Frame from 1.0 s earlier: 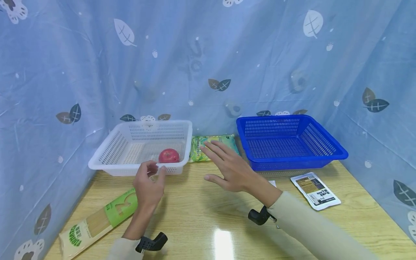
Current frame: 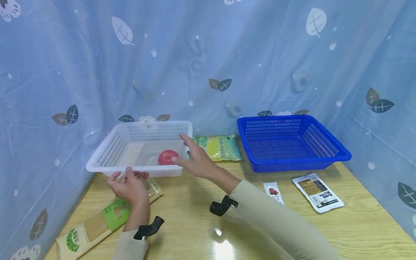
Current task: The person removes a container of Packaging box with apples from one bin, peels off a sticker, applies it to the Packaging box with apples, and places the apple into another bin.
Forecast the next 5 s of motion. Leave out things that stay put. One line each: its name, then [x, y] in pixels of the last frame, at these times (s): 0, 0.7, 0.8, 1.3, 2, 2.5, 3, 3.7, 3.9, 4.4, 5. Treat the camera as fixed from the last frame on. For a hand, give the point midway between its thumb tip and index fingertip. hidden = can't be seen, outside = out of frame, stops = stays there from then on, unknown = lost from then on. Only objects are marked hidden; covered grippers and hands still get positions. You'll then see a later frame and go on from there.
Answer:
clear plastic box with a red apple: [161, 156] [161, 156] [161, 156] [161, 156] [155, 156] [154, 155] [155, 152] [162, 143] [164, 141] [170, 137] [183, 139]
right hand: [176, 146] [170, 138] [169, 138] [168, 141] [168, 152] [165, 148] [165, 141] [174, 133] [177, 131] [186, 128] [203, 131]

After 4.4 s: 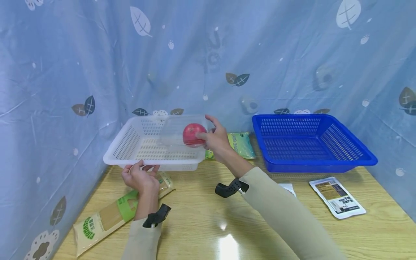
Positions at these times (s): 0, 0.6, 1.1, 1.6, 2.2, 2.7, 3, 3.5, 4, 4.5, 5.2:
clear plastic box with a red apple: [185, 133] [198, 135] [210, 146] [223, 153] [232, 168] [232, 176] stops
left hand: [136, 163] [134, 163] [134, 164] [133, 163] [132, 162] [133, 162] [133, 162] [143, 164] [175, 171] [198, 169] [205, 172]
right hand: [201, 124] [218, 128] [232, 139] [244, 148] [254, 162] [252, 169] [250, 172] [248, 172] [253, 167] [265, 176] [280, 186]

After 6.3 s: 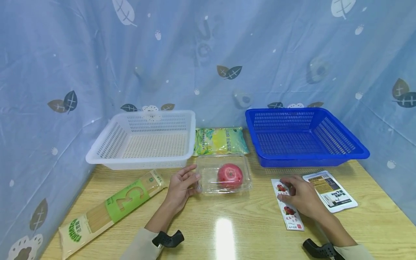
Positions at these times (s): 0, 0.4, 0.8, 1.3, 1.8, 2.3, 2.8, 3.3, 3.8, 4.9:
white sticker with a red fruit picture: [282, 191] [282, 191] [282, 190] [284, 189] [285, 188] [286, 187] [276, 180] [259, 169] [239, 171] [224, 174]
right hand: [281, 190] [282, 193] [283, 193] [283, 190] [284, 186] [286, 185] [274, 177] [258, 168] [238, 168] [224, 170]

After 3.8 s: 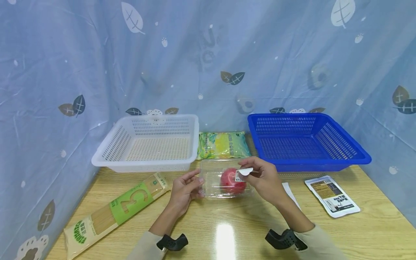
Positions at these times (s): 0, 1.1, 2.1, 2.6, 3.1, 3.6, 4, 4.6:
white sticker with a red fruit picture: [242, 174] [228, 177] [226, 176] [227, 175] [225, 175] stops
right hand: [241, 171] [227, 173] [225, 175] [231, 171] [231, 173] [228, 171] [226, 171] [231, 166]

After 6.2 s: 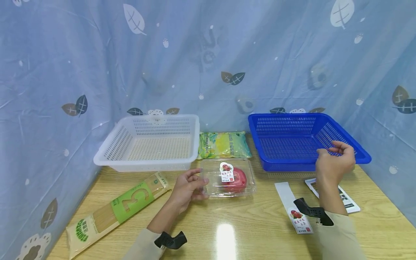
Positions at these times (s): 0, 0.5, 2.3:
clear plastic box with a red apple: [228, 178] [229, 179] [232, 169]
white sticker with a red fruit picture: [227, 172] [227, 172] [232, 161]
left hand: [206, 176] [206, 176] [207, 163]
right hand: [329, 145] [351, 162] [346, 161]

